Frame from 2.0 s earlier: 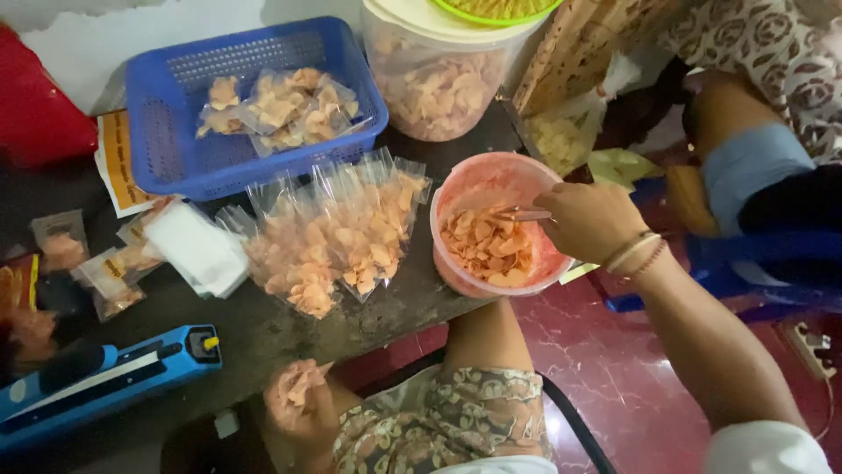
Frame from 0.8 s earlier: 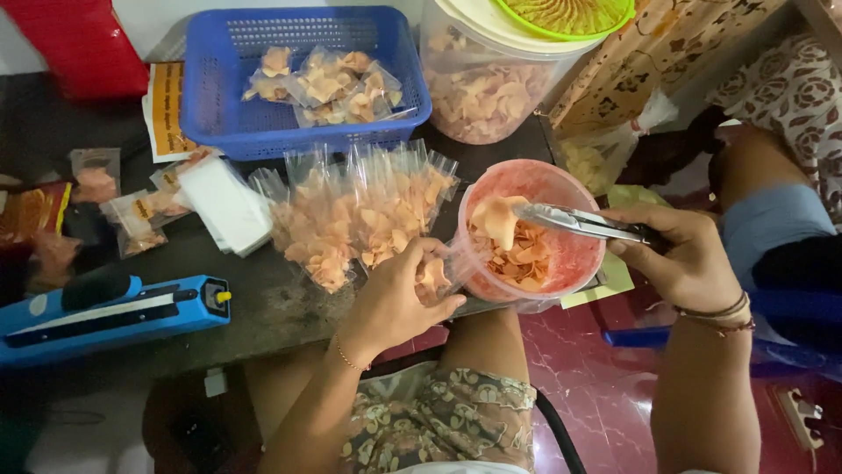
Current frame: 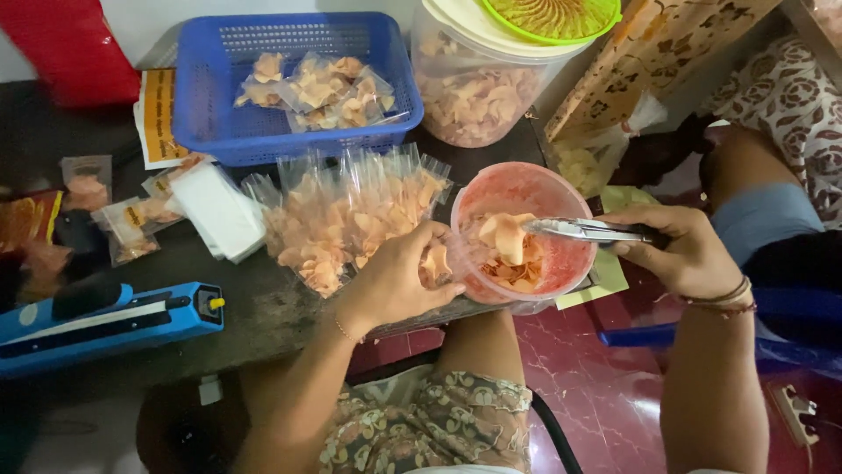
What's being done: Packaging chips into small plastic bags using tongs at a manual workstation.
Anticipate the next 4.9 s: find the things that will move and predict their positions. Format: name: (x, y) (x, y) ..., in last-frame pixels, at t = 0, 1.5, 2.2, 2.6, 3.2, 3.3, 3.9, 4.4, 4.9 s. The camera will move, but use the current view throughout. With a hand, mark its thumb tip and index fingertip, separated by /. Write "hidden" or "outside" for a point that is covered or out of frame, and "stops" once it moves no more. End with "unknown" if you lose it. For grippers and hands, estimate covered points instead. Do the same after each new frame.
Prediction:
metal tongs: (592, 230) (579, 224) (529, 225) (564, 217) (592, 235) (582, 239) (566, 256) (565, 244) (564, 243)
small clear plastic bag: (445, 259) (429, 240) (383, 318) (399, 294) (442, 275) (441, 275) (448, 280) (455, 259) (453, 256)
clump of chips: (504, 237) (425, 245) (379, 328) hidden hidden hidden hidden hidden hidden
clump of chips: hidden hidden hidden (498, 221) (497, 231) (495, 233) (492, 245) (491, 239) (490, 231)
left hand: (462, 291)/(457, 247) (445, 270)/(437, 227) (403, 340)/(386, 316) (417, 315)/(394, 290) (458, 302)/(441, 257) (459, 304)/(441, 259) (460, 309)/(451, 278) (459, 294)/(461, 259) (459, 288)/(458, 257)
right hand: (612, 244)/(599, 220) (590, 237)/(579, 214) (537, 224)/(544, 233) (575, 217)/(570, 217) (627, 253)/(612, 215) (624, 256)/(605, 221) (590, 352)/(588, 251) (599, 358)/(591, 236) (631, 248)/(597, 236)

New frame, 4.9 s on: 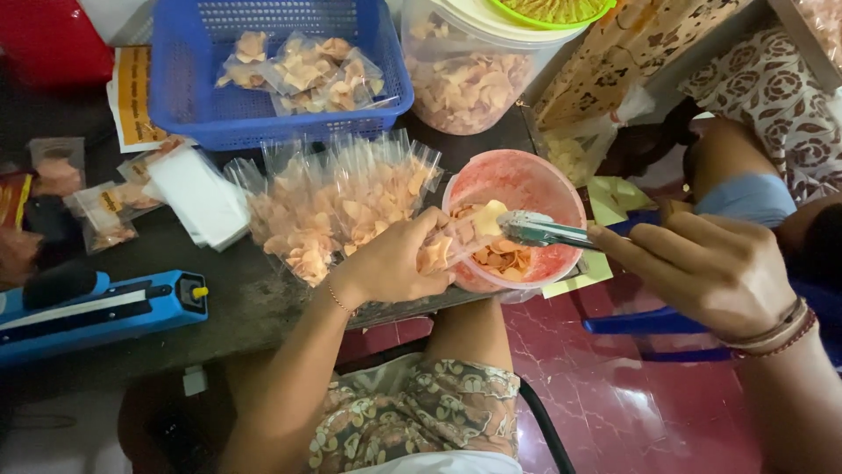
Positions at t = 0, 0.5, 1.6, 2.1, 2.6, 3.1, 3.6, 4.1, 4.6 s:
metal tongs: (560, 233) (550, 251) (531, 255) (527, 254) (650, 237) (663, 259) (649, 263) (642, 262) (640, 260)
small clear plastic bag: (447, 245) (439, 257) (463, 267) (457, 268) (329, 289) (285, 282) (267, 266) (271, 253) (271, 253)
clump of chips: (485, 220) (476, 241) (454, 269) (446, 271) hidden hidden hidden hidden hidden
left hand: (453, 278)/(453, 246) (446, 290)/(447, 255) (461, 300)/(464, 254) (466, 312)/(463, 259) (338, 296)/(325, 276) (299, 290)/(284, 272) (270, 287)/(248, 256) (266, 291)/(227, 254) (268, 362)/(279, 382)
right hand: (626, 238)/(594, 226) (597, 281)/(580, 244) (595, 237)/(560, 237) (591, 236)/(551, 245) (667, 266)/(672, 240) (639, 295)/(655, 276) (627, 293)/(638, 277) stops

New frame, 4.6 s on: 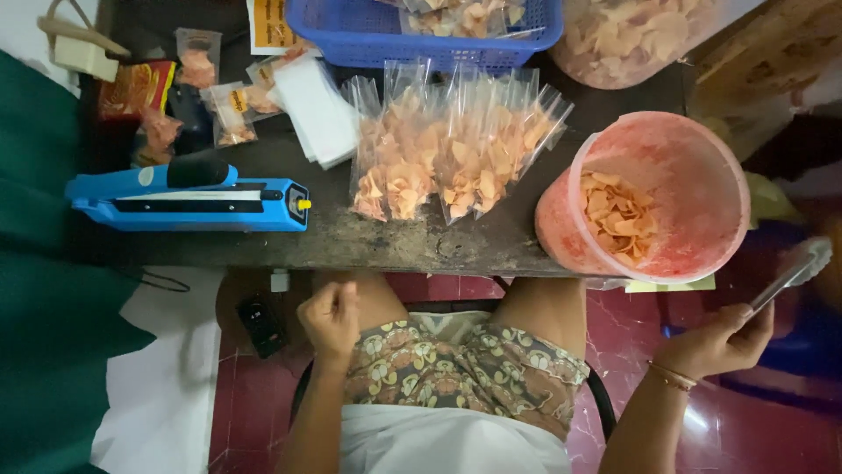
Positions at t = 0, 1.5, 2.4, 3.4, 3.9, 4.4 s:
metal tongs: (785, 280) (777, 286) outside (665, 224) (687, 215) (733, 238)
small clear plastic bag: hidden hidden hidden (290, 90) (287, 87) (393, 152)
clump of chips: hidden hidden hidden hidden (623, 203) (644, 211)
left hand: (351, 284)/(355, 304) (372, 285)/(359, 300) (306, 128)/(268, 95) (271, 95)/(266, 76) (264, 77)/(266, 77) (411, 145)/(412, 136)
right hand: (744, 311)/(769, 294) (746, 310)/(767, 293) (806, 330)/outside (718, 238)/(697, 235) (748, 235)/(705, 205) (777, 259)/(758, 230)

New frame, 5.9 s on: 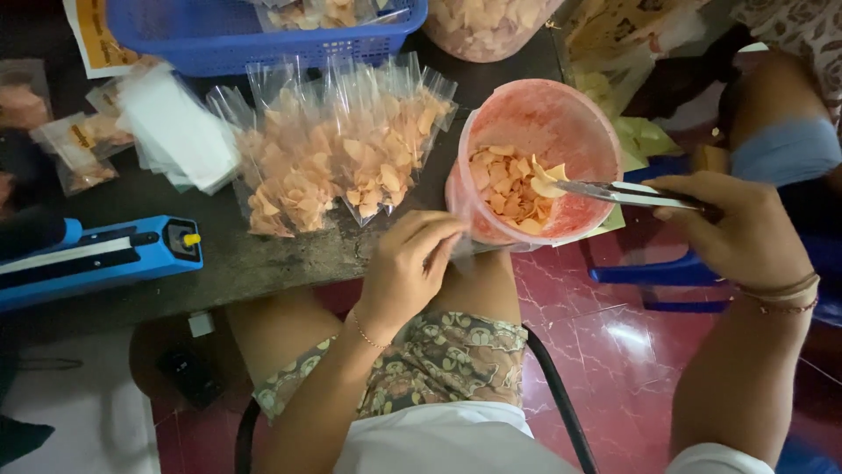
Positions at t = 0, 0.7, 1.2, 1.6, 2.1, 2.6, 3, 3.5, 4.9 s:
metal tongs: (629, 195) (628, 204) (615, 205) (612, 208) (617, 202) (652, 146) (642, 145) (631, 155) (689, 129)
small clear plastic bag: (457, 240) (456, 239) (463, 237) (465, 235) (470, 228) (511, 164) (516, 159) (510, 172) (436, 197)
clump of chips: (547, 180) (544, 193) (528, 200) (521, 207) (523, 192) (558, 144) (543, 156) (512, 173) (431, 205)
left hand: (455, 235)/(464, 223) (471, 234)/(443, 237) (484, 238)/(454, 230) (489, 241)/(461, 229) (493, 238)/(468, 224) (511, 185)/(507, 149) (514, 186)/(507, 150) (514, 186)/(520, 124) (469, 209)/(477, 145)
right hand: (666, 208)/(650, 183) (668, 222)/(656, 189) (656, 215)/(637, 185) (646, 218)/(624, 190) (659, 213)/(640, 180) (685, 162)/(666, 128) (692, 156)/(660, 122) (680, 163)/(645, 128) (742, 139)/(718, 103)

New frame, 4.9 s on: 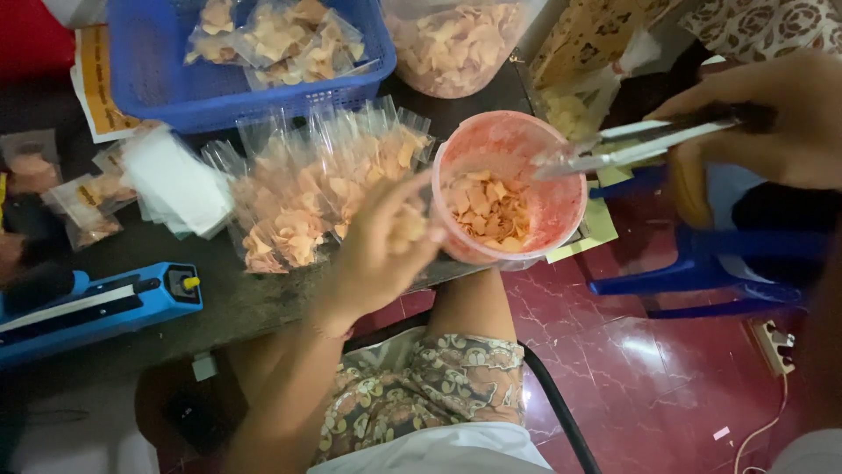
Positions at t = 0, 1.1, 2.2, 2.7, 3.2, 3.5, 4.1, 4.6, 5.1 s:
metal tongs: (638, 142) hidden (596, 158) (604, 154) (588, 162) (587, 159) (584, 160) (575, 167) (582, 170)
small clear plastic bag: (410, 221) (346, 293) (441, 214) (466, 194) (472, 187) stops
clump of chips: (407, 229) (358, 320) hidden hidden hidden hidden hidden hidden hidden
clump of chips: hidden hidden (512, 175) (509, 176) (498, 179) (498, 176) (493, 173) (485, 182) (475, 182)
left hand: (443, 230)/(442, 172) (341, 292)/(352, 269) (436, 233)/(430, 189) (449, 222)/(449, 175) (452, 212)/(445, 168) (449, 210)/(448, 174) (458, 205)/(449, 166) (468, 190)/(461, 167) (468, 199)/(457, 165)
right hand: (685, 147)/(660, 117) (541, 174)/(535, 180) (644, 157)/(613, 137) (667, 150)/(627, 123) (649, 145)/(616, 139) (655, 135)/(626, 142) (650, 150)/(623, 138) (632, 159)/(609, 150) (640, 179)/(617, 145)

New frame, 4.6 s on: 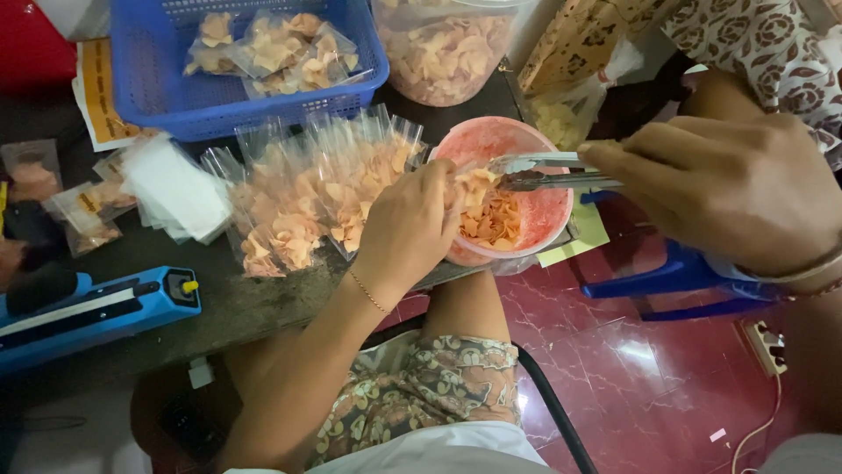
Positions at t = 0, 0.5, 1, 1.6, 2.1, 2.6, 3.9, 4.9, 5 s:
metal tongs: (559, 170) (566, 173) (576, 174) (599, 145) hidden hidden hidden (560, 168) (565, 165)
small clear plastic bag: (466, 188) (460, 186) (465, 189) (440, 185) (336, 272) (329, 292) (316, 302) (399, 239) (404, 227)
clump of chips: (475, 186) (466, 186) (456, 194) (427, 196) (335, 274) (330, 295) (316, 306) (392, 246) (401, 233)
left hand: (459, 194)/(453, 173) (459, 204)/(448, 171) (452, 209)/(453, 176) (435, 210)/(439, 178) (361, 270)/(346, 249) (354, 289)/(341, 274) (337, 302)/(328, 284) (411, 257)/(400, 227) (419, 244)/(406, 217)
right hand: (612, 162)/(590, 153) (621, 180)/(598, 149) (646, 167)/(608, 149) (649, 140)/(612, 122) (514, 192)/(518, 176) (514, 200)/(519, 201) (509, 184)/(509, 189) (584, 169)/(568, 156) (598, 166)/(580, 152)

